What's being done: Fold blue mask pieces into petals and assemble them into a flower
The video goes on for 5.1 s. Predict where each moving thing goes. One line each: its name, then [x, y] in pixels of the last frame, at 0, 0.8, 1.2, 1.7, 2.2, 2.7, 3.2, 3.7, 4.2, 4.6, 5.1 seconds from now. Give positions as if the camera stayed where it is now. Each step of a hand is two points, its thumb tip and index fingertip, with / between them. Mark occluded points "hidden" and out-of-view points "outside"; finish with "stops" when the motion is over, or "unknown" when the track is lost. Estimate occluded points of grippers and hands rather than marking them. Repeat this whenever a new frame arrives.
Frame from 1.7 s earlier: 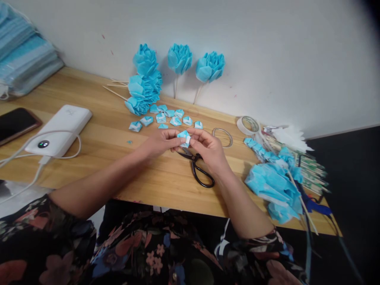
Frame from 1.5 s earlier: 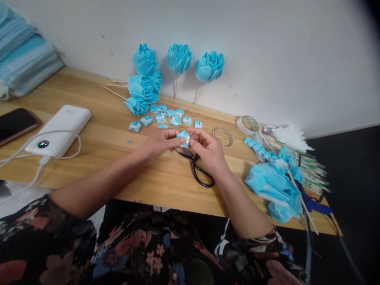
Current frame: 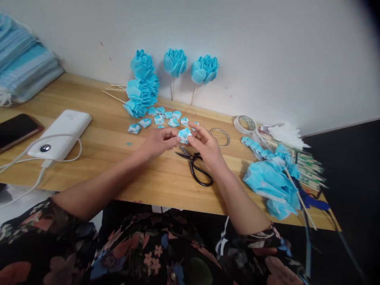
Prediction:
folded blue mask petal: [184, 135] [186, 139] [183, 136] [179, 128] [184, 136] [187, 135] [198, 127] [193, 129] [177, 136] stops
left hand: [181, 140]/[175, 144] [184, 142]/[177, 146] [180, 137]/[174, 141] [172, 130]/[168, 137] [179, 137]/[173, 146] [177, 134]/[171, 143] [181, 150]/[186, 151] [156, 125]/[164, 127] [152, 121]/[159, 122] [158, 123]/[167, 125] [153, 108]/[158, 112]
right hand: [188, 136]/[186, 125] [187, 136]/[188, 123] [196, 129]/[191, 124] [195, 130]/[191, 126] [186, 139]/[184, 130] [189, 136]/[189, 127] [203, 127]/[203, 122] [196, 130]/[194, 126] [197, 132]/[192, 126] [196, 134]/[190, 128] [194, 131]/[195, 140]

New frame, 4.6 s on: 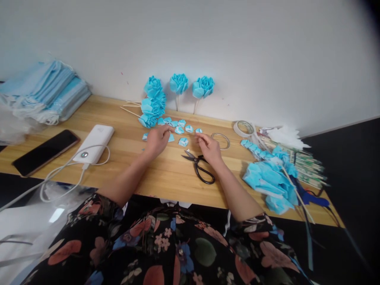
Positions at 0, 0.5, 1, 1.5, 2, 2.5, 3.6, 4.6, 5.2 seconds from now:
folded blue mask petal: [182, 123] [182, 123] [182, 123] [182, 123] [182, 123] [182, 122] [185, 135] [182, 137] [178, 137]
left hand: [167, 132]/[174, 133] [164, 121]/[167, 123] [184, 152]/[183, 154] [185, 164]/[179, 166] [185, 166]/[177, 165] [184, 163]/[177, 164] [179, 135]/[179, 141] [179, 138]/[176, 142] [181, 141]/[178, 144]
right hand: [199, 139]/[194, 134] [197, 138]/[198, 145] [202, 132]/[198, 130] [200, 125]/[195, 122] [189, 118]/[184, 115] [187, 122]/[186, 123] [189, 134]/[191, 126] [186, 137]/[185, 128] [182, 144]/[178, 129]

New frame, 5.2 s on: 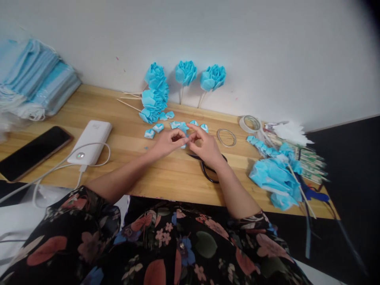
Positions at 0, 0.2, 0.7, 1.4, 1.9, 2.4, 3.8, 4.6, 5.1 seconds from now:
left hand: [188, 140]/[183, 142] [185, 139]/[182, 143] [183, 129]/[178, 135] [185, 132]/[181, 140] [183, 134]/[177, 138] [185, 137]/[180, 140] [186, 134]/[181, 138] [186, 140]/[186, 140] [184, 137]/[182, 138]
right hand: [188, 142]/[185, 126] [187, 142]/[182, 126] [188, 138]/[187, 125] [193, 136]/[192, 121] [199, 130]/[197, 128] [189, 137]/[186, 139] [192, 136]/[194, 141] [190, 136]/[191, 141] [188, 138]/[188, 142]

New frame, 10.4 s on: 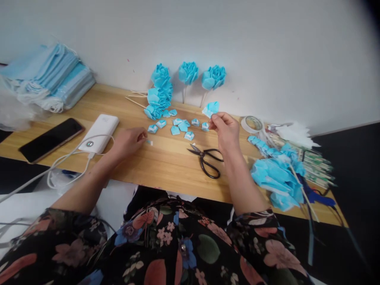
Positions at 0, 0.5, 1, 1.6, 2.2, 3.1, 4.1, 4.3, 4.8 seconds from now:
folded blue mask petal: [211, 109] [202, 121] [200, 122] [197, 129] [188, 135] [190, 132] [187, 133] [187, 134] [183, 127]
left hand: [144, 138]/[145, 139] [166, 124]/[165, 130] [172, 128]/[171, 130] [176, 127]/[175, 123] [178, 131]/[185, 126] [176, 130]/[183, 125] [182, 128]/[187, 124] [185, 126]/[187, 124] [181, 125]/[182, 118]
right hand: [211, 114]/[213, 121] [204, 125]/[205, 130] [202, 127]/[202, 132] [199, 133]/[200, 138] [191, 138]/[193, 142] [191, 136]/[193, 140] [188, 137]/[190, 141] [188, 137]/[190, 141] [193, 133]/[187, 133]

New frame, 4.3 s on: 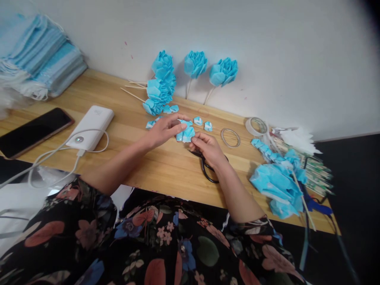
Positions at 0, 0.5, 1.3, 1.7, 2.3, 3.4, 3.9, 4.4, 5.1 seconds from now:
folded blue mask petal: [189, 135] [185, 126] [192, 131] [193, 134] [188, 134] [183, 139] [139, 119] hidden hidden
folded blue mask petal: [181, 134] [178, 127] [186, 129] [187, 132] [182, 134] [176, 138] [133, 118] hidden hidden
left hand: [188, 127]/[190, 123] [183, 125]/[184, 116] [186, 130]/[190, 120] [188, 133]/[191, 125] [185, 133]/[188, 116] [179, 129]/[184, 121] [132, 105]/[142, 104] unknown
right hand: [190, 138]/[191, 142] [196, 134]/[188, 134] [187, 139]/[188, 138] [188, 141]/[190, 141] [200, 133]/[198, 123] [197, 131]/[195, 128] [198, 130]/[195, 125] [153, 129]/[148, 128] [209, 166]/[204, 153]

